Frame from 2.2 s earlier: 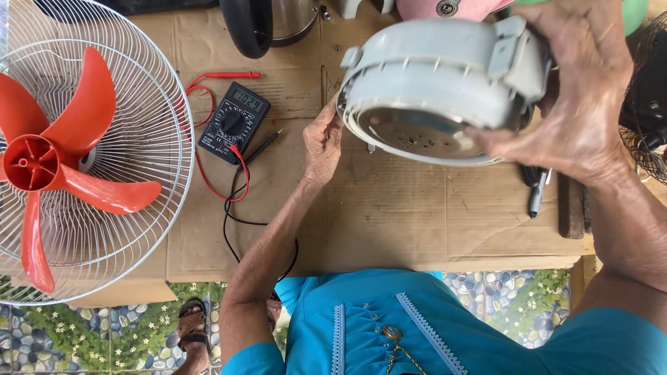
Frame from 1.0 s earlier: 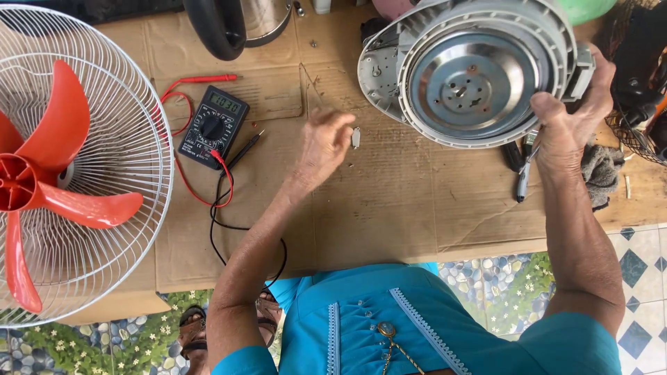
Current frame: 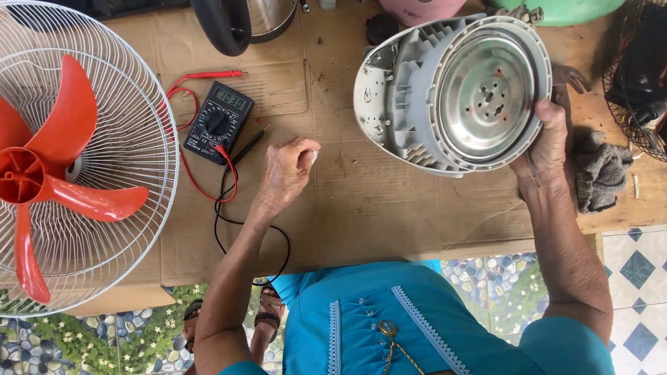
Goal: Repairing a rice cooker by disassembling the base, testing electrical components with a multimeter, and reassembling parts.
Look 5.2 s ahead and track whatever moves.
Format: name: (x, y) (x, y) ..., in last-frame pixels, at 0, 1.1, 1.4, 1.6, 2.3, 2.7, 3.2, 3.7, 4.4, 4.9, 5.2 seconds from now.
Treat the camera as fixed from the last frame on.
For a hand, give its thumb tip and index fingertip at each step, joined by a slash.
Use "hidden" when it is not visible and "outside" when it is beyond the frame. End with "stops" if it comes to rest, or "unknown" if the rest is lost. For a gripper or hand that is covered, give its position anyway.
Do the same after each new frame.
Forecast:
grey rice cooker housing with metal plate: (456, 96) (450, 101) (453, 96) (438, 100) (420, 105) stops
thin clear-handled tester screwdriver: hidden hidden hidden hidden hidden (511, 168) (511, 168) (511, 168) (532, 151) hidden hidden
left hand: (305, 153)/(317, 154) (374, 105)/(376, 79) (355, 85)/(368, 65) (341, 71)/(365, 56) (310, 111)/(316, 93) (312, 125)/(322, 101) (320, 135)/(329, 122) (348, 168)/(346, 165) (336, 162)/(342, 175) (299, 145)/(302, 144) (305, 152)/(305, 149)
right hand: (539, 103)/(513, 70) (539, 121)/(507, 84) (540, 115)/(508, 82) (530, 117)/(501, 91) (496, 100)/(495, 107) (494, 97)/(498, 121) (499, 101)/(501, 127) (503, 97)/(490, 104) (517, 112)/(534, 90) (364, 188)/(350, 170) (359, 181)/(351, 168)

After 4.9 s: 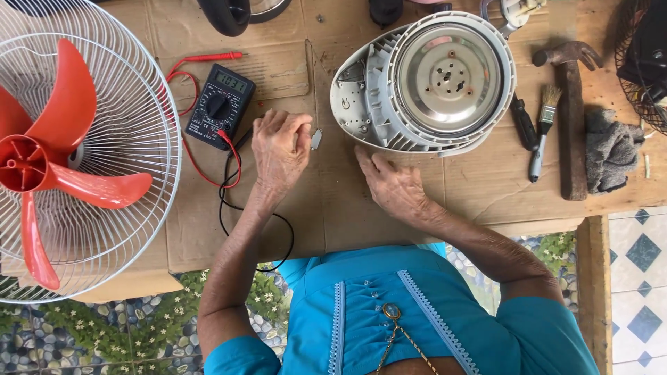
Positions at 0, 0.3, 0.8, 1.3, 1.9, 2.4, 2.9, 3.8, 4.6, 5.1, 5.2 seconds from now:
small white plastic latch piece: (317, 139) (317, 139) (323, 131) (318, 129) (323, 138) (336, 144) (345, 146) (356, 143) (357, 142) stops
left hand: (305, 125)/(308, 123) (311, 132)/(310, 129) (323, 139)/(316, 134) (320, 131)/(317, 130) (322, 137)/(320, 133) (334, 145)/(331, 141) (344, 145)/(342, 141) (353, 144)/(352, 142) (356, 141)/(354, 137) (362, 138)/(359, 136) (363, 138)/(359, 137)
right hand: (371, 168)/(357, 150) (366, 161)/(357, 148) (354, 163)/(360, 166) (337, 167)/(344, 169) (349, 136)/(342, 131) (343, 129)/(337, 117) (356, 129)/(346, 128) (358, 145)/(357, 132) (357, 132)/(357, 127) (363, 130)/(362, 127) (363, 129)/(362, 127)

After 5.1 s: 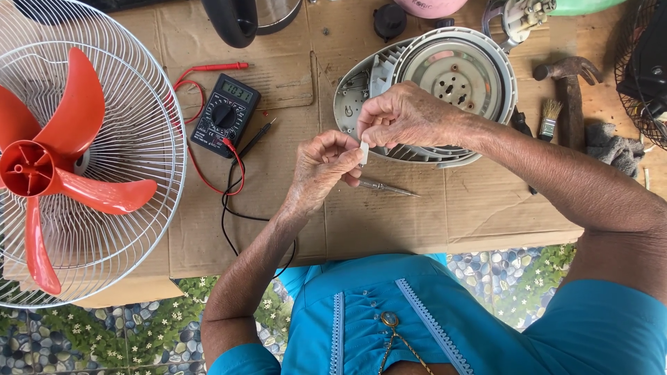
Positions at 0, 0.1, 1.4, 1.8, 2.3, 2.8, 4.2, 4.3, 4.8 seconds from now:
grey rice cooker housing with metal plate: (428, 97) (428, 97) (428, 97) (428, 97) (428, 97) (428, 97) (417, 118) stops
small white plastic latch piece: (364, 152) (364, 153) (353, 139) (352, 134) (352, 137) (354, 133) (355, 113) (353, 114) (349, 117)
left hand: (363, 151)/(360, 149) (365, 151)/(361, 149) (352, 135)/(348, 138) (352, 137)/(348, 141) (353, 140)/(349, 143) (352, 133)/(349, 136) (350, 111)/(349, 114) (347, 113)/(347, 115) (343, 116)/(344, 117)
right hand: (365, 143)/(364, 140) (365, 142)/(363, 140) (361, 148)/(364, 145) (352, 153)/(360, 156) (355, 153)/(361, 160) (360, 141)/(363, 153) (374, 179)/(377, 181) (374, 179)/(377, 181) (373, 132)/(366, 116)

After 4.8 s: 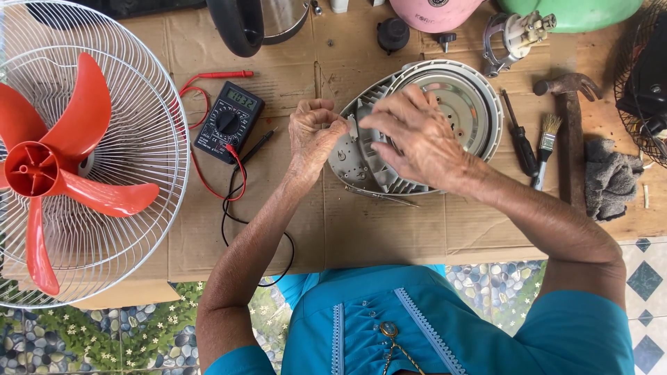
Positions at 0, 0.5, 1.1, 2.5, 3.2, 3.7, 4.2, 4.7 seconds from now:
right hand: (376, 142)/(368, 126) (367, 146)/(358, 108) (354, 115)/(356, 121) (352, 137)/(360, 135) (361, 140)/(366, 143) (360, 141)/(370, 142) (361, 142)/(369, 141) (361, 136)/(369, 142)

